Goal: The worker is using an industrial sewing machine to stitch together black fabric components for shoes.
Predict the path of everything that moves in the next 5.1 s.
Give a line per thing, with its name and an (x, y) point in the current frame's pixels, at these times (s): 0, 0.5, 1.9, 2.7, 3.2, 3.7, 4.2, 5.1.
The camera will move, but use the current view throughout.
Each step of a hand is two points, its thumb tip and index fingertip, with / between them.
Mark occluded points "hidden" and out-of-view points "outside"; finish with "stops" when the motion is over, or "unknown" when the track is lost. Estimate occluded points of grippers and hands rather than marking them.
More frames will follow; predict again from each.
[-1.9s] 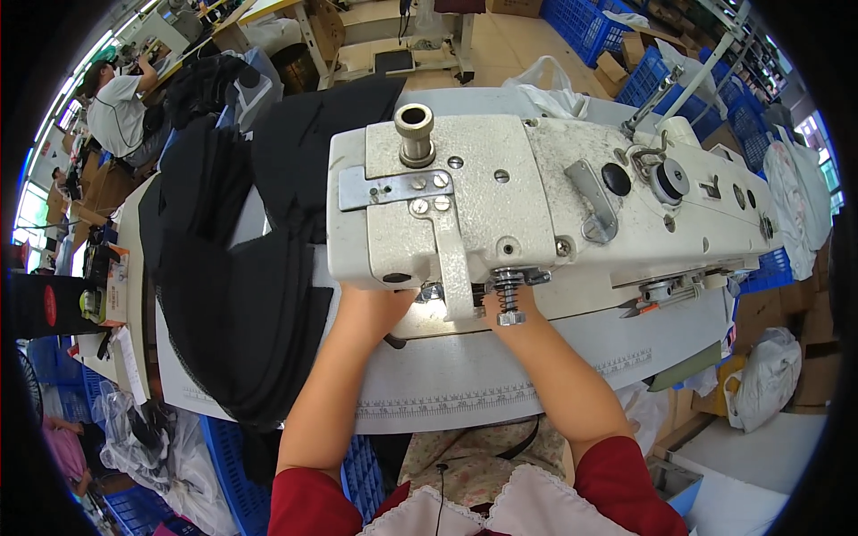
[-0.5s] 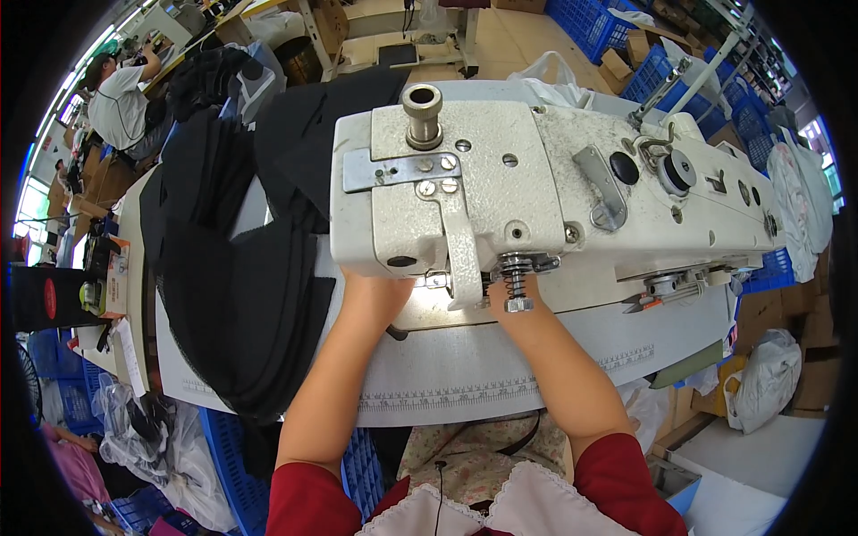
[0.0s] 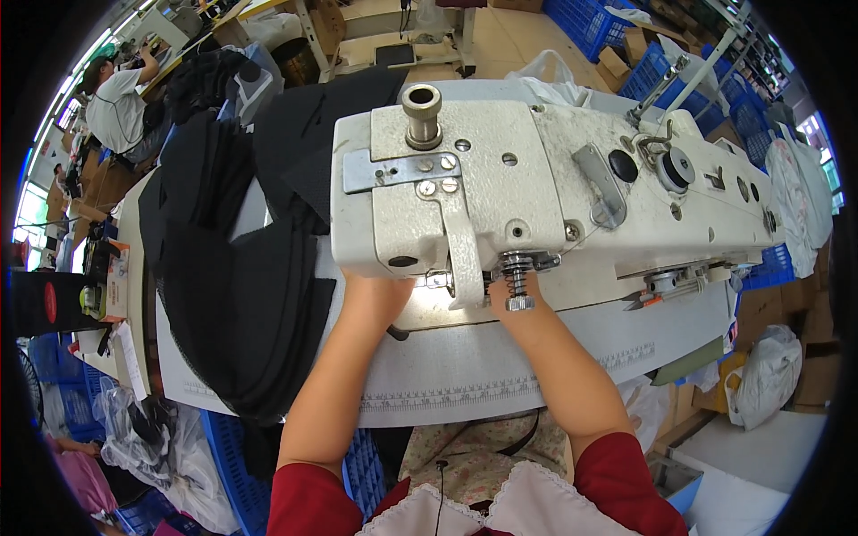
black fabric shoe upper: (303, 147) (311, 151) (223, 305) stops
black fabric shoe upper: hidden hidden (330, 138) (371, 108) (355, 110) (335, 132) (324, 140) (320, 141)
left hand: (416, 255)/(412, 230) (414, 253)/(417, 229) (306, 166)/(264, 159) (396, 186)/(404, 175) (417, 284)/(410, 247) (422, 282)/(416, 246) (421, 270)/(417, 242) (415, 266)/(416, 240)
right hand: (476, 259)/(476, 259) (478, 258)/(480, 255) (471, 274)/(486, 255) (499, 228)/(499, 219) (478, 268)/(478, 250) (476, 262)/(479, 257) (477, 257)/(481, 250) (481, 271)/(479, 269)

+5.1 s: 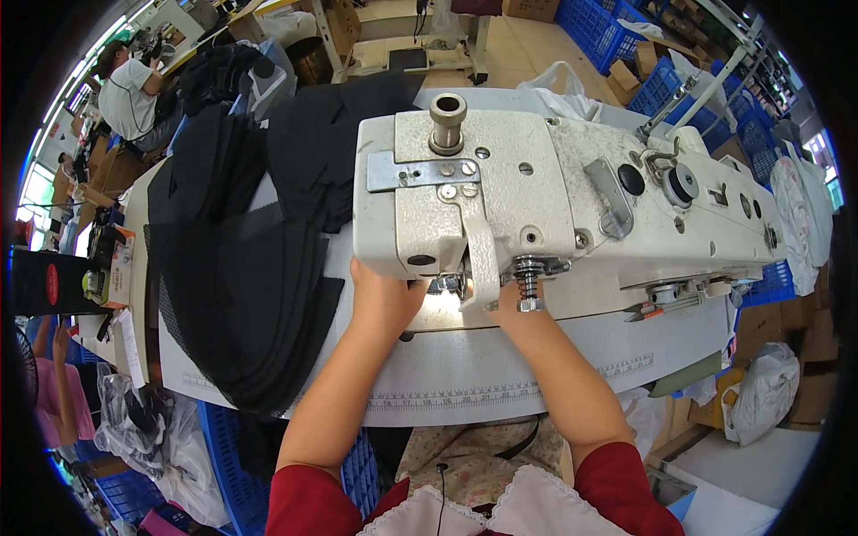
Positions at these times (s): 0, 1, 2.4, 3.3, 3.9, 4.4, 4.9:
black fabric shoe upper: (332, 141) (328, 142) (318, 146) (339, 162) (226, 287) (192, 301) (238, 300)
left hand: (422, 269)/(423, 243) (425, 284)/(425, 256) (419, 274)/(418, 246) (382, 234)/(391, 223) (205, 332)/(199, 330) (253, 250)/(232, 221) (232, 347)/(181, 352)
right hand: (485, 276)/(484, 275) (487, 275)/(486, 272) (485, 268)/(480, 263) (479, 273)/(490, 236) (475, 269)/(497, 254) (487, 272)/(497, 270) (396, 377)/(393, 359)

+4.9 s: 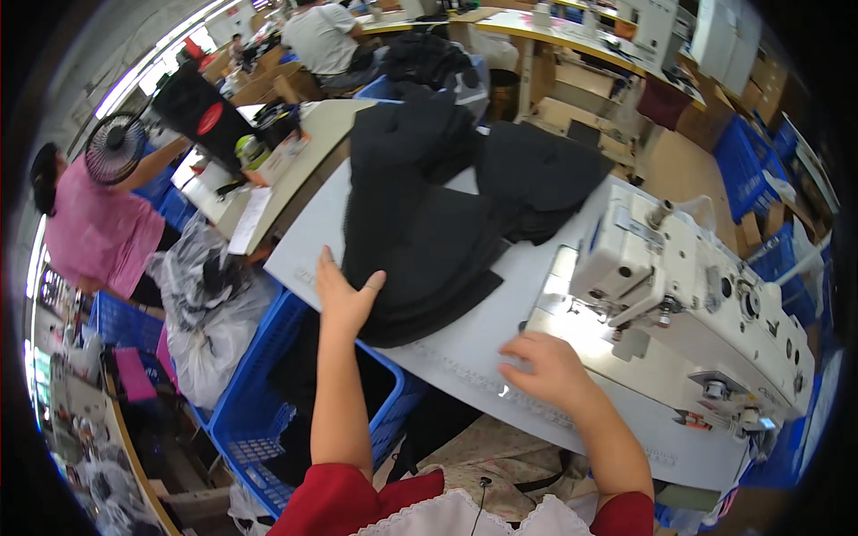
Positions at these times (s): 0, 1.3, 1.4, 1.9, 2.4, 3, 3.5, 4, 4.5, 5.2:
stack of black fabric shoe uppers: (413, 265) (325, 412) (328, 410) (297, 373) hidden hidden hidden hidden hidden hidden
black fabric shoe upper: (539, 172) (539, 172) (539, 172) (539, 172) (549, 175) (587, 173) (562, 172) (540, 173) (536, 175) (533, 171)
left hand: (375, 274)/(321, 250) (280, 456)/(273, 459) (285, 463)/(277, 471) (434, 210)/(434, 201) (518, 183)/(504, 168) (595, 227)/(602, 220) (548, 313)/(559, 291) (549, 316)/(560, 288) (557, 310)/(568, 285) (553, 311)/(567, 289)
right hand: (506, 368)/(509, 354) (423, 409)/(420, 372) (432, 414)/(428, 377) (538, 382)/(539, 380) (536, 383)/(536, 380) (624, 304)/(617, 302) (591, 323)/(598, 313) (595, 322)/(596, 318) (598, 325)/(597, 329) (583, 330)/(594, 313)

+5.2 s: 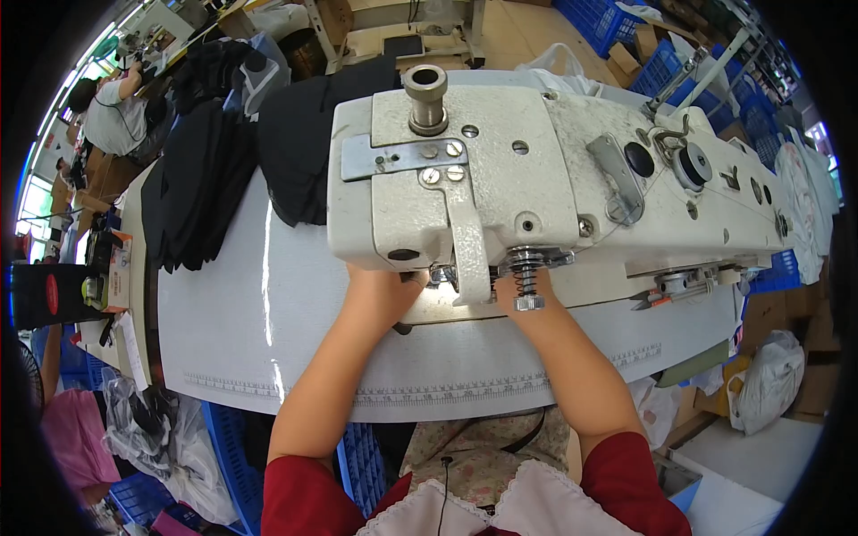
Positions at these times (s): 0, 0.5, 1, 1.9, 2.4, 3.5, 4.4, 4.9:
black fabric shoe upper: (306, 134) (304, 135) (304, 132) (300, 136) (298, 138) (294, 135) (264, 279) (227, 314)
left hand: (418, 270)/(417, 239) (414, 273)/(413, 244) (411, 265)/(410, 237) (413, 249)/(413, 231) (410, 250)/(410, 232) (411, 252)/(408, 235) (253, 311)/(244, 302) (303, 156)/(275, 156)
right hand: (470, 266)/(475, 237) (476, 256)/(474, 257) (486, 252)/(478, 251) (483, 251)/(478, 249) (482, 248)/(479, 247) (469, 248)/(465, 243) (487, 250)/(482, 226) (489, 258)/(490, 242)

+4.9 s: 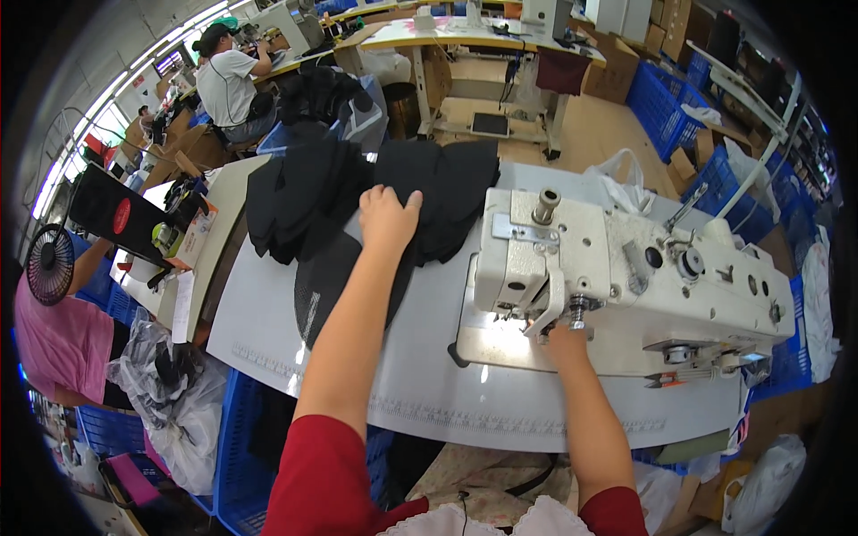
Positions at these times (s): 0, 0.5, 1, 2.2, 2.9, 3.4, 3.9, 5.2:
black fabric shoe upper: (432, 188) (490, 149) (467, 172) (451, 183) (448, 180) (437, 187) (433, 195) (359, 264)
left hand: (417, 204)/(392, 196) (481, 177)/(477, 173) (500, 274)/(500, 259) (487, 314)/(492, 299) (483, 325)/(491, 300) (482, 306)/(489, 286) (485, 305)/(489, 285) (357, 291)/(341, 284)
right hand: (539, 327)/(542, 315) (557, 294)/(553, 286) (538, 281)/(539, 273) (535, 318)/(535, 310) (539, 328)/(535, 320) (538, 323)/(532, 318) (540, 326)/(535, 324) (538, 325)/(540, 308)

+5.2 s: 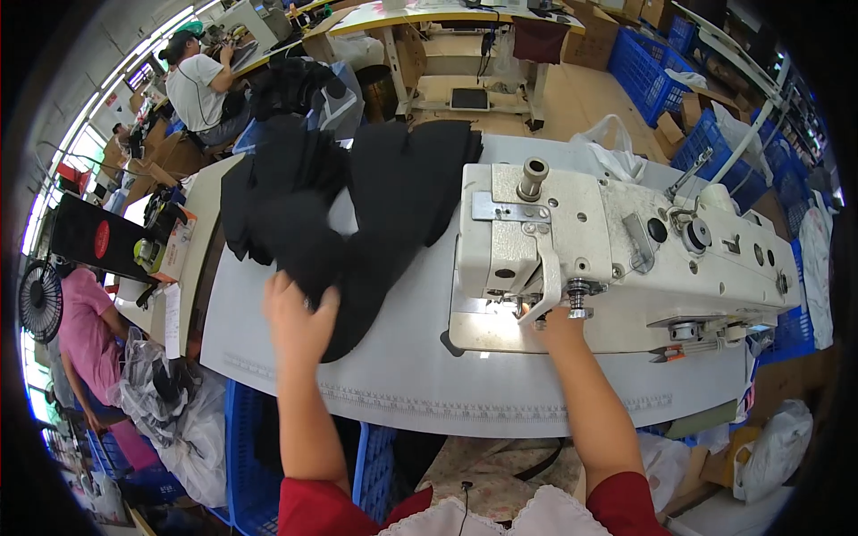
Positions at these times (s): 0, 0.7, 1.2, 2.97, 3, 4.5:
black fabric shoe upper: (335, 261) (328, 304) stops
black fabric shoe upper: hidden (417, 173) (429, 127) (423, 163) (424, 163) (417, 164)
left hand: (336, 291)/(318, 285) (383, 196)/(356, 191) (418, 158)/(407, 154) (473, 304)/(477, 279) (472, 304)/(476, 279) (471, 313)/(475, 287)
right hand: (532, 305)/(533, 287) (528, 310)/(537, 296) (541, 289)/(540, 288) (529, 304)/(530, 296) (530, 304)/(530, 296) (524, 304)/(523, 304)

